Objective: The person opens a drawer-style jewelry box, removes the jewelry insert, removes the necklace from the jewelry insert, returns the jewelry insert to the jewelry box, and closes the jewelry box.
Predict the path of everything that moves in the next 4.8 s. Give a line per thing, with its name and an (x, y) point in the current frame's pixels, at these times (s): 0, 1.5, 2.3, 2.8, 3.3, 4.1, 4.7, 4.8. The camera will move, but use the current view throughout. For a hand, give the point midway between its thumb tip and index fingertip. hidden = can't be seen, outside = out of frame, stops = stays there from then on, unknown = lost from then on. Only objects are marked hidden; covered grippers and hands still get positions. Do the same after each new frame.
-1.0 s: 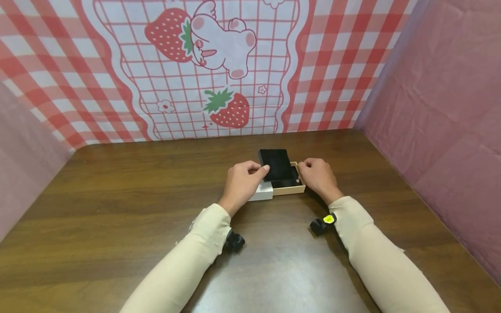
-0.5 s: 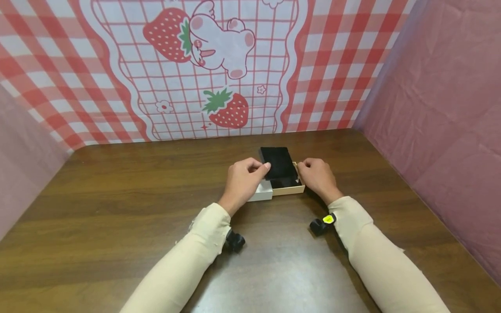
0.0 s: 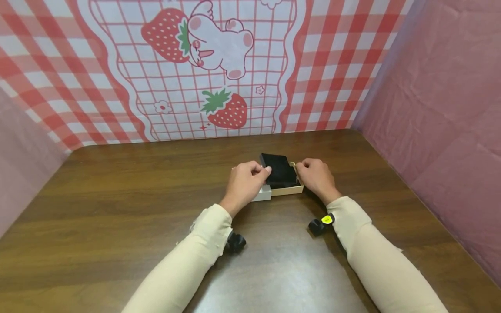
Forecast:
black foam jewelry insert: (278, 170) (283, 173) (285, 172) (285, 173) (285, 176) stops

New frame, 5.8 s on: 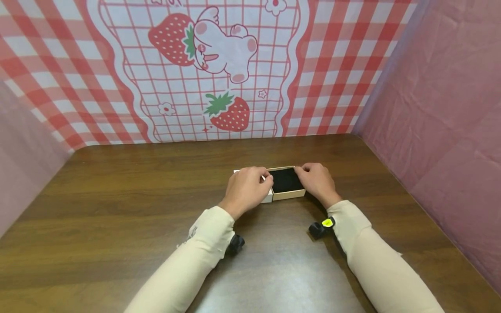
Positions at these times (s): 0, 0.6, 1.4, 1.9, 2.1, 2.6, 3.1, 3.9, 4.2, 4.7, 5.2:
left hand: (275, 178) (260, 177) (255, 184) (255, 185) stops

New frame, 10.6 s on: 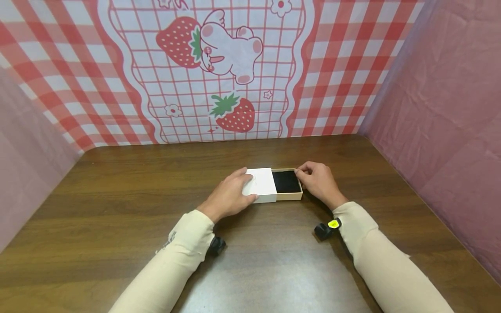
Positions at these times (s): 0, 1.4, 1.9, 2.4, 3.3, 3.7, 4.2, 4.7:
right hand: (300, 172) (291, 175) (290, 176) (289, 177) (285, 179) stops

